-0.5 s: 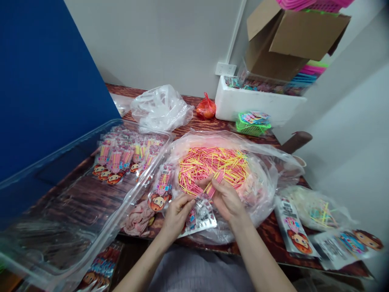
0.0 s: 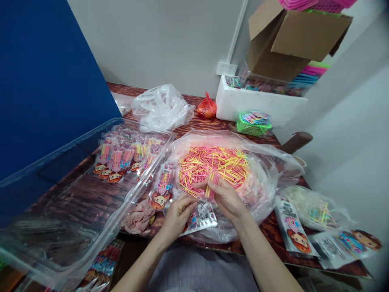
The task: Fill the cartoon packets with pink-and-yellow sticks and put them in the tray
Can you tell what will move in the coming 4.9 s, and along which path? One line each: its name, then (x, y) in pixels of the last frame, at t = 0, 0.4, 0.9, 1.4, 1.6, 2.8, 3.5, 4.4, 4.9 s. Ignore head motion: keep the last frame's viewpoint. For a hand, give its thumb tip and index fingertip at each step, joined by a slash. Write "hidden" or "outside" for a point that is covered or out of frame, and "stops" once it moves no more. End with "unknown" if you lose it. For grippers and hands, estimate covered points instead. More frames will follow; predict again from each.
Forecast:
cartoon girl packet: (192, 217) (191, 216) (192, 217) (185, 215) (169, 205) (170, 185) (161, 187) stops
bunch of pink and yellow sticks: (211, 186) (212, 187) (203, 195) (189, 208) (172, 195) hidden (163, 179) stops
bunch of pink and yellow sticks: hidden hidden hidden hidden hidden hidden (225, 172) (217, 203) (210, 205)
left hand: (197, 203)/(200, 207) (194, 201)/(198, 204) (196, 202)/(199, 203) (188, 200)/(190, 196) (174, 187)/(174, 185) (177, 187)/(172, 173) (186, 192)/(187, 181) (218, 182)/(221, 180) (199, 208)/(199, 202)
right hand: (208, 180)/(202, 185) (211, 182)/(205, 183) (209, 189)/(203, 184) (197, 198)/(192, 192) (214, 187)/(210, 186) (226, 182)/(222, 180) (224, 174)/(226, 177) (214, 199)/(214, 204) (207, 204)/(205, 207)

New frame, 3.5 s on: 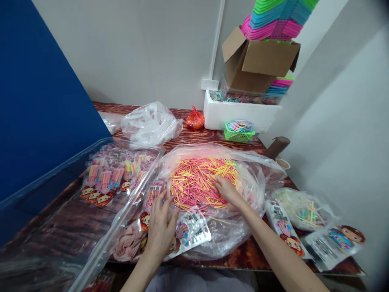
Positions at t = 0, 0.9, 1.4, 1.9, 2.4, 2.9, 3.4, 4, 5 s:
cartoon girl packet: (188, 233) (188, 233) (188, 233) (189, 238) (184, 238) (178, 236) (186, 236) (185, 235) (183, 237)
bunch of pink and yellow sticks: (215, 182) (207, 216) (202, 218) (204, 222) (206, 225) (209, 225) (215, 194) (214, 186) (203, 200)
left hand: (177, 208)/(177, 197) (207, 194)/(210, 191) (191, 224)/(191, 217) (187, 221)/(187, 228) (182, 218)/(188, 212) (177, 214)/(182, 211) (187, 223)/(193, 220) (186, 221)/(192, 220) (186, 220)/(191, 221)
right hand: (214, 184)/(216, 188) (203, 213)/(205, 217) (199, 218)/(197, 221) (200, 223)/(193, 224) (201, 225)/(194, 226) (204, 226)/(199, 228) (217, 194)/(213, 197) (210, 185)/(213, 189) (199, 195)/(197, 196)

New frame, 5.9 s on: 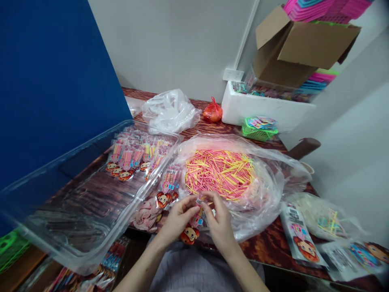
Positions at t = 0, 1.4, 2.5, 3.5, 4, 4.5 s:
cartoon girl packet: (194, 222) (175, 182) (168, 188) stops
bunch of pink and yellow sticks: (197, 214) hidden (170, 181) stops
bunch of pink and yellow sticks: hidden (233, 176) (216, 199) (220, 206) (223, 206) (223, 206)
left hand: (201, 208)/(203, 198) (185, 188)/(184, 173) (215, 185)/(219, 180) (207, 214)/(208, 208) (202, 205)/(203, 209) (201, 203)/(202, 206)
right hand: (204, 202)/(200, 199) (232, 176)/(231, 177) (211, 196)/(213, 202) (215, 206)/(209, 205) stops

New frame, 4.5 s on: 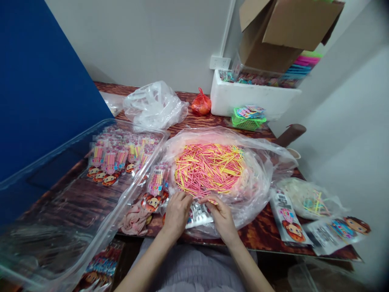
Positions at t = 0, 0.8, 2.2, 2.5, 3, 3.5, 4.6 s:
cartoon girl packet: (192, 215) (184, 213) (185, 218) (159, 198) (156, 181) (154, 181) (151, 191)
bunch of pink and yellow sticks: (212, 202) (213, 202) (192, 207) (163, 188) (157, 175) (155, 176) (153, 182)
left hand: (191, 200)/(193, 203) (185, 194)/(190, 193) (196, 213)/(199, 203) (168, 191)/(171, 184) (161, 182)/(151, 168) (163, 192)/(161, 176) (179, 201)/(182, 188)
right hand: (207, 202)/(200, 201) (208, 201)/(202, 203) (201, 199)/(196, 198) (222, 178)/(218, 178) (220, 176)/(217, 175) (221, 171)/(221, 173) (214, 175)/(215, 179)

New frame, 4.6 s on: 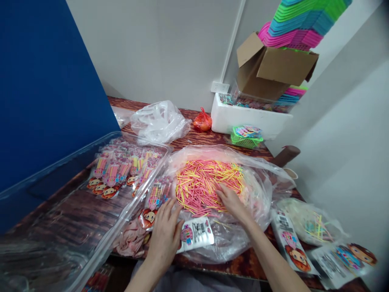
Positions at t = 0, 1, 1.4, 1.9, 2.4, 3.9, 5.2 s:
cartoon girl packet: (191, 234) (191, 234) (203, 231) (198, 234) (194, 234) (187, 241) (161, 195)
bunch of pink and yellow sticks: (218, 191) (211, 218) (211, 220) (211, 226) (210, 229) (197, 220) hidden
left hand: (181, 218)/(184, 204) (195, 226)/(195, 219) (195, 228)/(194, 223) (192, 219)/(191, 226) (193, 216)/(191, 223) (192, 221)/(197, 221) (160, 191)/(157, 182)
right hand: (215, 192)/(217, 196) (208, 217)/(204, 218) (208, 220)/(203, 220) (206, 224)/(199, 224) (205, 227)/(199, 228) (206, 210)/(205, 199) (225, 198)/(221, 196)

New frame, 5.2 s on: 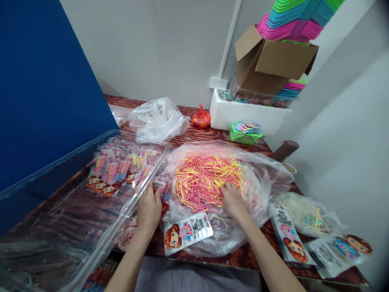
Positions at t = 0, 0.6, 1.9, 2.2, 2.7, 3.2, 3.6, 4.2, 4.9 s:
cartoon girl packet: (160, 191) (158, 197) (153, 205) stops
cartoon girl packet: (188, 233) (188, 233) (188, 233) (188, 233) (200, 231) (198, 230) (197, 230) (189, 229) (186, 234)
bunch of pink and yellow sticks: hidden (228, 182) (207, 216) (208, 215) (212, 214) (218, 213) (216, 215) (215, 219) (212, 221)
left hand: (159, 188)/(156, 180) (162, 201)/(162, 190) (203, 220)/(207, 201) (210, 227)/(213, 205) (200, 229)/(201, 216) (192, 222)/(195, 218) (193, 218)/(194, 225) (186, 209)/(192, 208) (182, 209)/(182, 214)
right hand: (225, 193)/(221, 192) (226, 185)/(226, 188) (200, 215)/(196, 210) (201, 217)/(194, 211) (207, 212)/(203, 215) (213, 213)/(209, 212) (211, 215)/(207, 215) (210, 218)/(204, 220) (206, 220)/(202, 224)

